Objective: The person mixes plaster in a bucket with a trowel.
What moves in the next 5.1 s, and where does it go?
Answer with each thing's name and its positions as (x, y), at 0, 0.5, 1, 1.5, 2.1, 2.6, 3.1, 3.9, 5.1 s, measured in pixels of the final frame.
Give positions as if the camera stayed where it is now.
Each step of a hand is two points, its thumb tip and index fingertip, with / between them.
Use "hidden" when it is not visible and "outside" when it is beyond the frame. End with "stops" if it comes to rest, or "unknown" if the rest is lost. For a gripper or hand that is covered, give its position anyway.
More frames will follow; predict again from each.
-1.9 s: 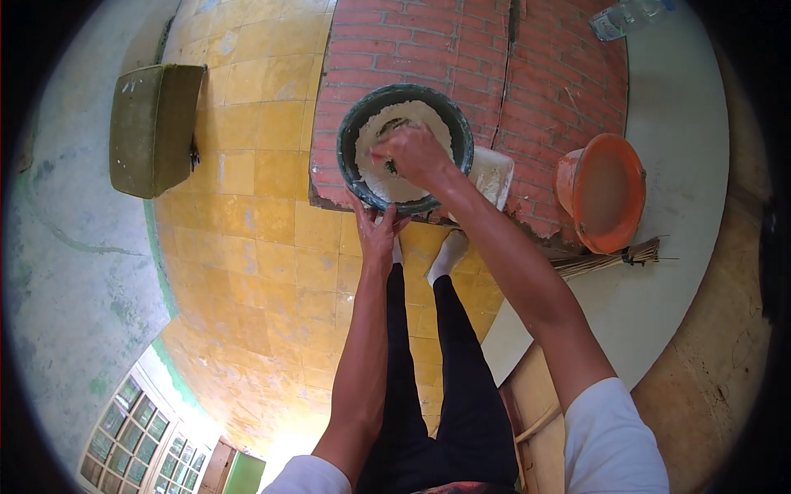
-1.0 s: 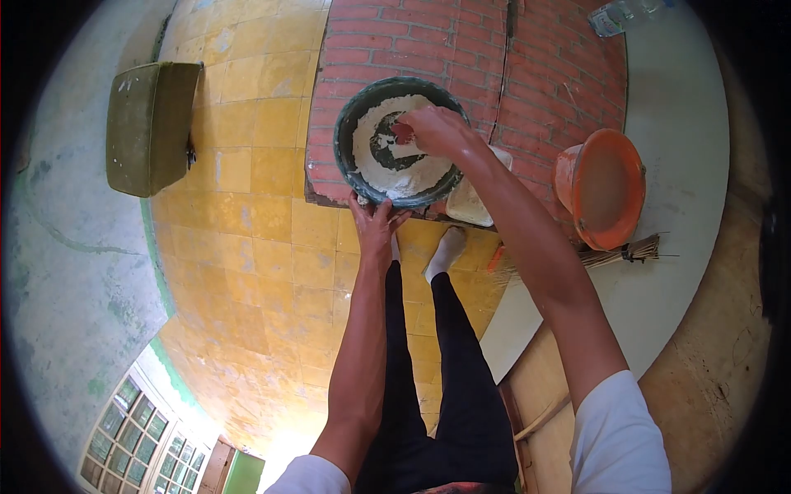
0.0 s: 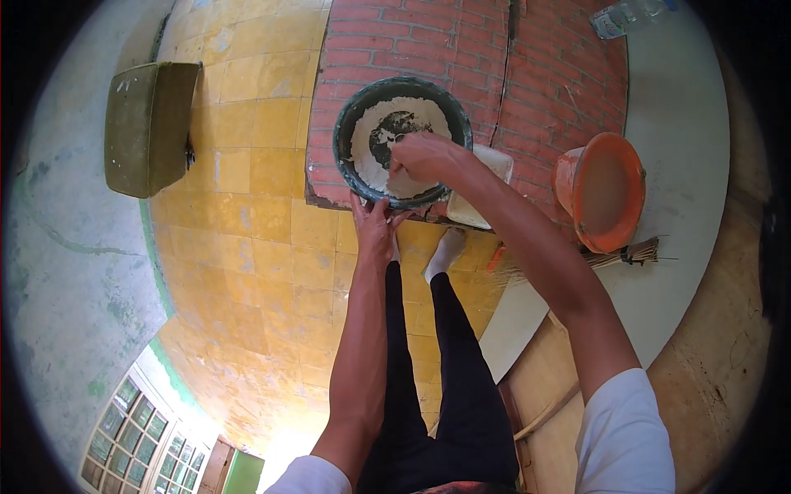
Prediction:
red plastic scraper trowel: (398, 172) (422, 184) (417, 179) (413, 130) (403, 157) (373, 164) (411, 156) (516, 196) (522, 196)
left hand: (387, 197)/(364, 178) (393, 201)/(367, 182) (392, 205)/(357, 190) (389, 205)/(353, 188) (389, 204)/(348, 191) (393, 205)/(350, 192) (397, 203)/(356, 193) (422, 214)/(386, 204) (413, 215)/(382, 207)
right hand: (404, 174)/(392, 171) (440, 176)/(423, 182) (426, 161)/(410, 164) (428, 128)/(414, 119) (414, 159)/(403, 141) (386, 160)/(377, 148) (420, 150)/(416, 135) (527, 201)/(532, 190) (528, 200)/(534, 190)

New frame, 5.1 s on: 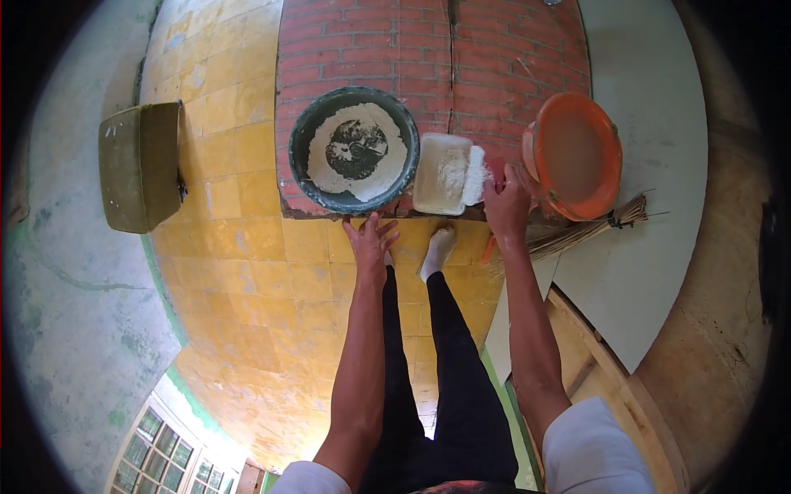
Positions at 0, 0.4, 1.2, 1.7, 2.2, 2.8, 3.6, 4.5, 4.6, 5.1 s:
red plastic scraper trowel: (484, 175) (476, 175) (468, 165) (469, 161) (469, 162) (458, 174) (457, 188) (458, 195) stops
right hand: (491, 178)/(496, 167) (482, 177)/(487, 160) (472, 176)/(476, 152) (472, 173)/(475, 146) (471, 174)/(477, 147) (461, 163)/(465, 156) (461, 161)/(469, 171) (461, 176)/(470, 175) stops

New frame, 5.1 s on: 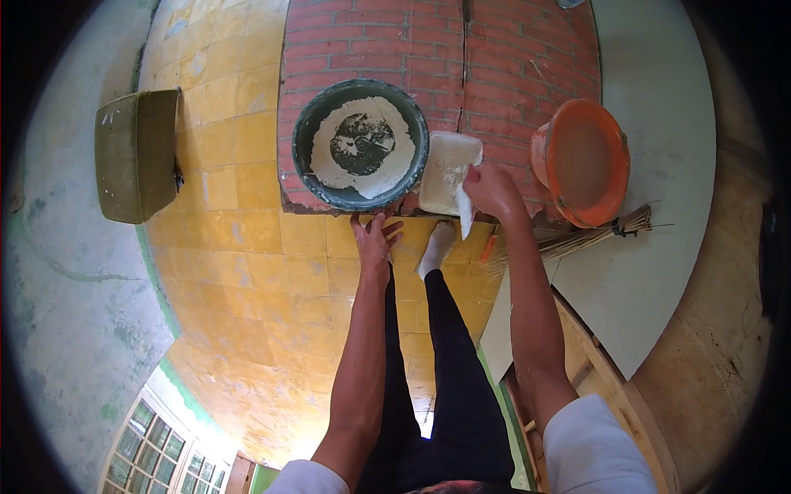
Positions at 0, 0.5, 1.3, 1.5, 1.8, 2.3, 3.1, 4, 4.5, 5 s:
red plastic scraper trowel: (466, 198) (476, 175) (484, 191) (483, 189) (484, 186) (366, 117) (333, 150) (377, 185) (369, 174) (376, 176)
left hand: (381, 212)/(360, 206) (379, 212)/(358, 207) (360, 204)/(340, 199) (354, 199)/(325, 195) (356, 200)/(323, 195) (354, 199)/(324, 188) (358, 206)/(329, 186) (356, 204)/(325, 186) (364, 201)/(338, 186) (365, 201)/(343, 188)
right hand: (467, 177)/(473, 179) (477, 162)/(483, 159) (489, 187)/(494, 177) (489, 190)/(493, 183) (494, 183)/(496, 172) (388, 129)/(367, 113) (337, 156)/(331, 156) (395, 184)/(380, 187) (370, 168)/(362, 169) (381, 174)/(376, 174)

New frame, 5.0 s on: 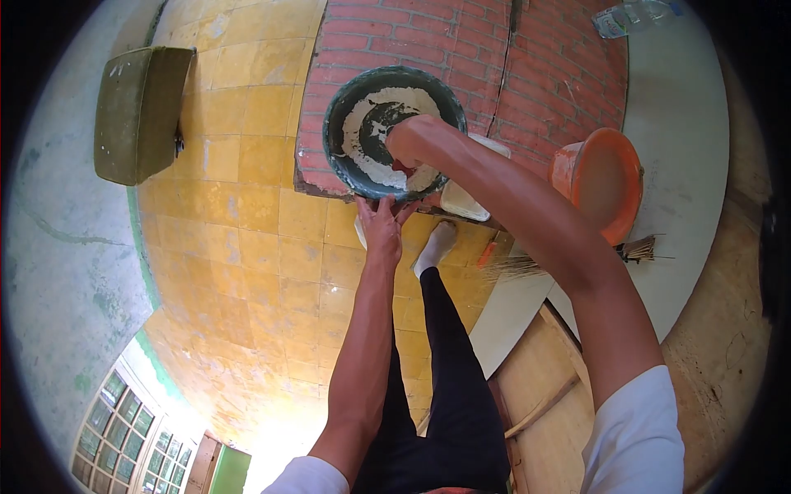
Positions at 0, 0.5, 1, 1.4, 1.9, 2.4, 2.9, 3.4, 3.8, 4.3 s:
red plastic scraper trowel: (405, 169) (414, 161) (419, 110) (398, 140) (355, 138) (368, 142) (398, 135) (394, 150) (387, 153) (436, 144)
left hand: (392, 193)/(368, 176) (393, 191)/(367, 173) (393, 194)/(358, 178) (392, 193)/(359, 174) (393, 188)/(369, 169) (391, 184)/(371, 171) (391, 190)/(359, 173) (393, 190)/(366, 171) (392, 187)/(369, 175) (397, 188)/(391, 185)
right hand: (411, 168)/(404, 167) (411, 159)/(409, 156) (423, 106)/(420, 99) (404, 140)/(402, 136) (361, 136)/(361, 128) (382, 132)/(371, 128) (413, 123)/(390, 128) (403, 145)/(381, 152) (387, 150)/(378, 146) (439, 141)/(427, 129)

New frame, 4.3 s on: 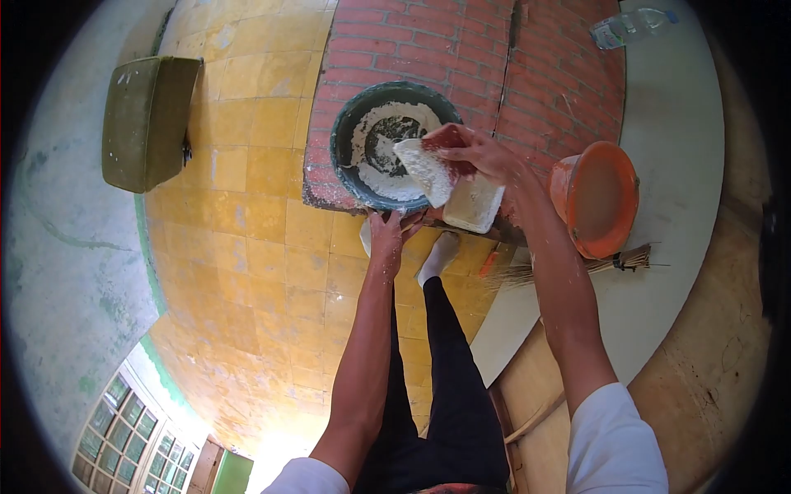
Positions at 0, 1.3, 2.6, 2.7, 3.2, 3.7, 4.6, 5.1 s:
red plastic scraper trowel: (435, 161) (498, 197) (504, 195) (506, 193) (491, 195) (488, 193) (451, 129) (374, 161)
left hand: (399, 202)/(393, 199) (436, 225)/(436, 230) (410, 237)/(409, 239) (410, 233)/(411, 231) (421, 215)/(412, 207) (412, 220)/(402, 212) (391, 199)/(355, 189) (389, 198)/(363, 184)
right hand: (438, 158)/(426, 146) (506, 203)/(509, 183) (512, 209)/(514, 186) (511, 210)/(514, 186) (498, 201)/(501, 180) (493, 203)/(498, 181) (461, 152)/(451, 128) (374, 180)/(366, 175)

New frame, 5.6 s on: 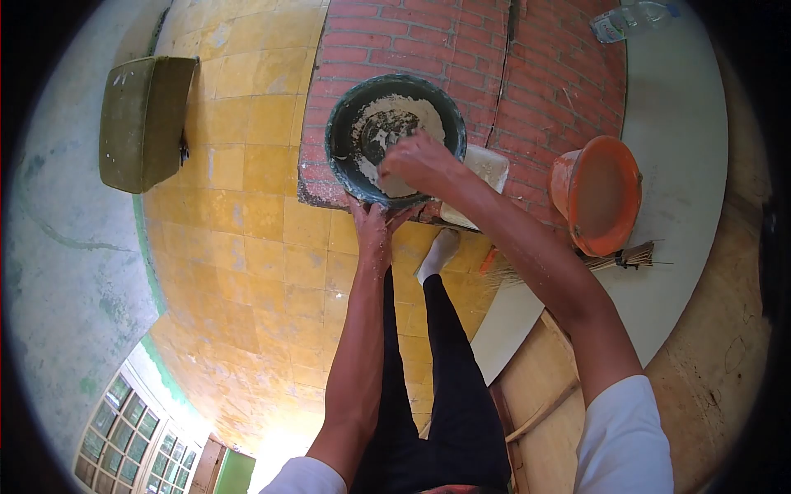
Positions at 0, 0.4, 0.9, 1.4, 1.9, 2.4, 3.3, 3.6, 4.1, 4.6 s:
dark green plastic bucket: (395, 141) (398, 139) (414, 128) (438, 134) (447, 149) (453, 159) (399, 165) (380, 159) (383, 146) (384, 146)
red plastic scraper trowel: (392, 174) (411, 173) (435, 176) (459, 175) (470, 174) (470, 166) (504, 185) (506, 203) (495, 192) (510, 191)
left hand: (388, 197)/(353, 179) (385, 196)/(348, 180) (396, 193)/(359, 170) (406, 195)/(370, 167) (415, 215)/(376, 189) (424, 226)/(384, 202) (395, 235)/(355, 216) (379, 219)/(347, 207) (379, 200)/(350, 189) (404, 229)/(404, 223)
right hand: (399, 169)/(384, 171) (414, 162)/(398, 160) (455, 169)/(429, 171) (472, 181)/(457, 182) (482, 187)/(463, 183) (474, 198)/(459, 188) (524, 202)/(513, 186) (513, 208)/(515, 207) (502, 188)/(503, 183) (517, 194)/(518, 185)

